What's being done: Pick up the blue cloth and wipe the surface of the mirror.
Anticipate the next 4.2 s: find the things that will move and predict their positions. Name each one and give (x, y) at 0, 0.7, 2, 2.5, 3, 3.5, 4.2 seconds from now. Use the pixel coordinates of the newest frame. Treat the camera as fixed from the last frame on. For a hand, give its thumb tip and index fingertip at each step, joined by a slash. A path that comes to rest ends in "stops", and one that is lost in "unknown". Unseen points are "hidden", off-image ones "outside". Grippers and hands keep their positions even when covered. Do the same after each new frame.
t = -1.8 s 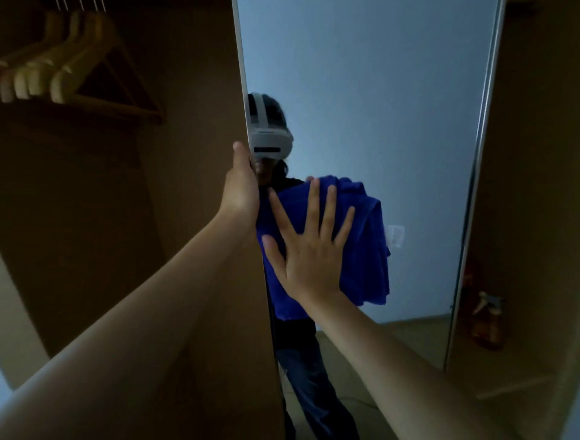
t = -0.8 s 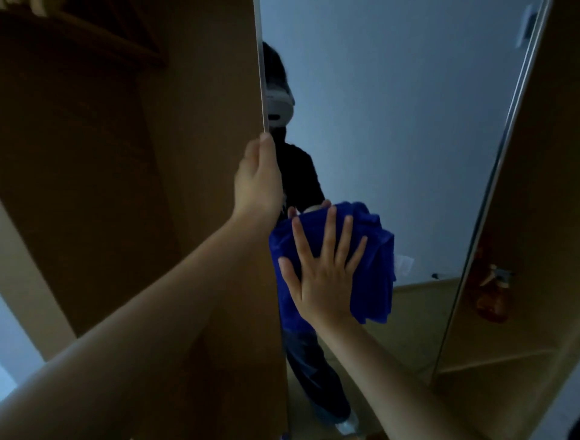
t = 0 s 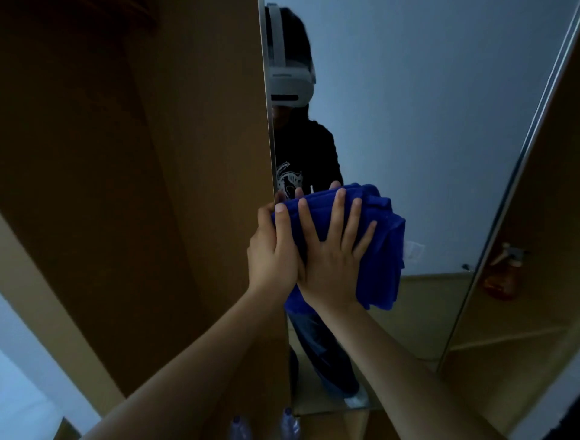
blue cloth: (341, 247) (339, 280) (337, 360) (334, 414) (337, 407) (338, 429) (341, 430)
left hand: (278, 204)/(289, 206) (272, 254)/(294, 266) (289, 354)/(299, 348) (291, 383)/(300, 373) (295, 383)/(297, 365) (298, 390)/(295, 372) (305, 431)/(297, 409)
right hand: (285, 238)/(310, 194) (291, 262)/(322, 225) (294, 346)/(319, 315) (297, 406)/(311, 379) (295, 398)/(316, 370) (303, 422)/(315, 390) (312, 428)/(320, 398)

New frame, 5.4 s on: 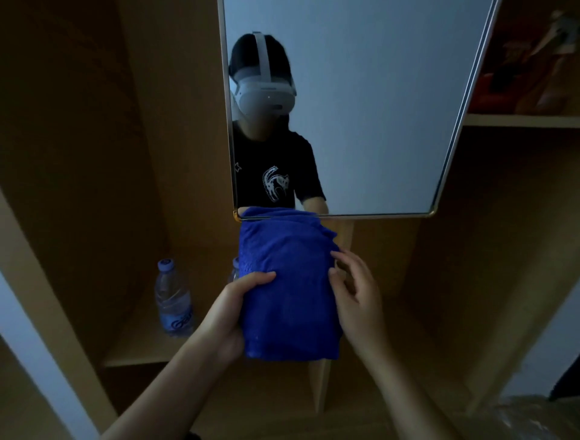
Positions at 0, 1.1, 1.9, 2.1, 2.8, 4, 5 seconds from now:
blue cloth: (289, 289) (307, 225) (312, 195) (324, 198) (330, 199) (320, 198) (298, 194)
left hand: (281, 279)/(281, 271) (243, 235)/(257, 221) (279, 182)/(270, 197) (291, 181)/(282, 201) (314, 222)/(331, 177) (297, 229)/(311, 168) (282, 217)/(287, 167)
right hand: (330, 266)/(327, 252) (315, 219)/(300, 217) (333, 174)/(313, 177) (346, 174)/(324, 180) (351, 178)/(324, 189) (300, 225)/(322, 172) (301, 218)/(300, 174)

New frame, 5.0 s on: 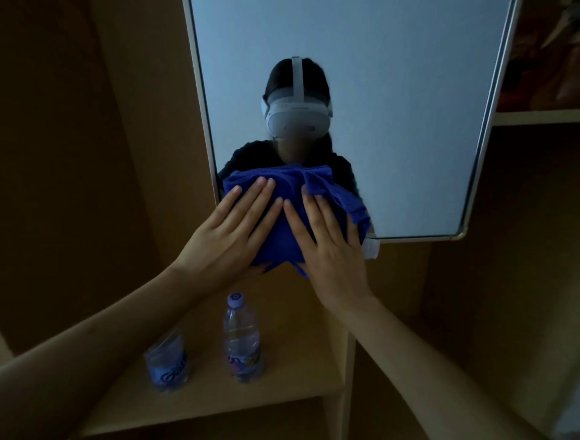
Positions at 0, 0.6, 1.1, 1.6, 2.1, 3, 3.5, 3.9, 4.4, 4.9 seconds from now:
blue cloth: (295, 220) (356, 220) (377, 219) (425, 211) (410, 223) (155, 112) (132, 68) (143, 52) (188, 106) (203, 126)
left hand: (277, 248)/(278, 189) (337, 242)/(342, 186) (366, 244)/(368, 180) (412, 236)/(424, 172) (393, 250)/(403, 185) (113, 98)/(114, 79) (98, 48)/(150, 84) (102, 36)/(96, 62) (191, 116)/(167, 117) (215, 150)/(200, 163)
right hand: (300, 246)/(295, 196) (347, 247)/(360, 192) (367, 248)/(386, 187) (415, 247)/(438, 181) (400, 258)/(420, 193) (187, 149)/(166, 73) (140, 32)/(114, 34) (159, 46)/(132, 58) (180, 73)/(183, 92) (176, 84)/(186, 88)

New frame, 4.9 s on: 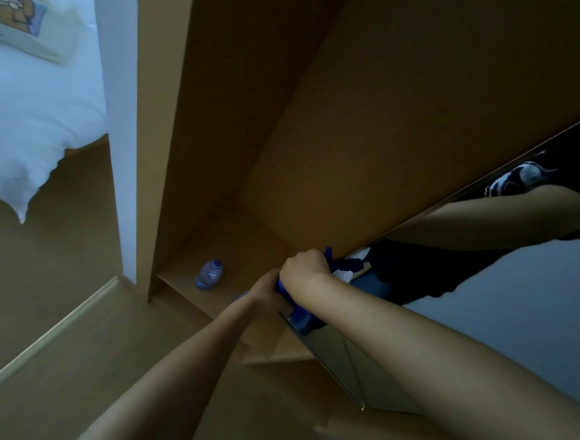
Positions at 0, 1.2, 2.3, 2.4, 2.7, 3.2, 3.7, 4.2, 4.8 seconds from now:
blue cloth: (297, 292) (318, 282) (377, 130) (395, 82) outside hidden hidden hidden hidden
left hand: (292, 306)/(288, 275) (293, 291)/(306, 279) (459, 81)/(487, 83) (510, 32)/(539, 30) outside unknown
right hand: (301, 274)/(304, 279) (331, 266)/(328, 266) (344, 126)/(465, 123) (360, 69)/(562, 29) unknown

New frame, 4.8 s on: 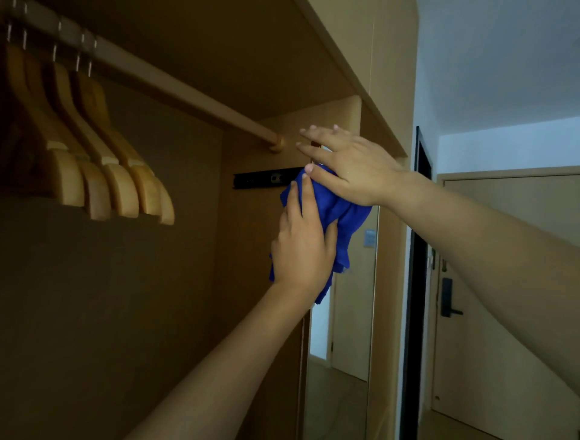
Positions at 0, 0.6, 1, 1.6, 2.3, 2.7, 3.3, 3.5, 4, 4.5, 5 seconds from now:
blue cloth: (322, 227) (333, 222) (332, 230) (318, 333) (325, 351) (334, 385) (332, 428) outside outside outside outside
left hand: (336, 215)/(303, 168) (342, 185)/(301, 153) (341, 191)/(304, 161) (336, 318)/(300, 284) (336, 337)/(300, 306) (345, 368)/(305, 333) (343, 413)/(305, 375) outside/(304, 406) (336, 427)/(300, 392) outside outside
right hand: (308, 165)/(300, 147) (315, 160)/(302, 142) (312, 160)/(301, 151) (302, 238)/(298, 211) (307, 237)/(301, 214) (304, 270)/(290, 236) (304, 302)/(296, 276) (305, 330)/(295, 301) (303, 376)/(296, 344) (303, 407)/(290, 372) (299, 428)/(292, 388)

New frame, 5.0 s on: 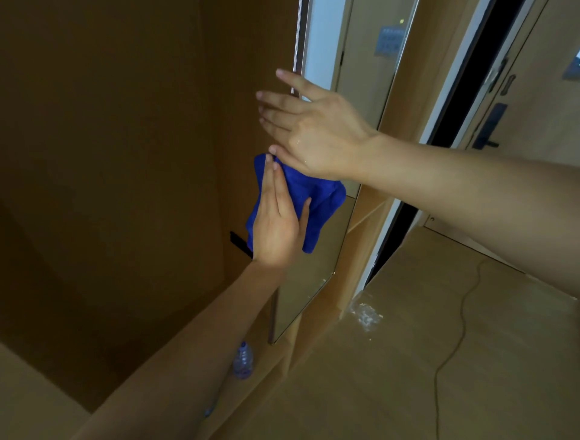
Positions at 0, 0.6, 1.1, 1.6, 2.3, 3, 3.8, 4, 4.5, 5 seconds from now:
blue cloth: (294, 201) (285, 265) (281, 271) (277, 315) (274, 334) (275, 355) (298, 395) (315, 382) (384, 354) (471, 298)
left hand: (306, 191)/(272, 164) (292, 262)/(269, 240) (287, 265)/(264, 241) (283, 310)/(264, 292) (278, 329)/(261, 315) (280, 347)/(261, 331) (298, 378)/(287, 355) (315, 364)/(305, 341) (381, 331)/(369, 298) (488, 300)/(442, 260)
right hand: (272, 136)/(272, 110) (263, 213)/(253, 193) (259, 231)/(251, 215) (251, 271)/(243, 252) (251, 313)/(245, 293) (263, 336)/(259, 314) (295, 370)/(289, 351) (318, 361)/(313, 345) (381, 320)/(383, 323) (478, 268)/(477, 266)

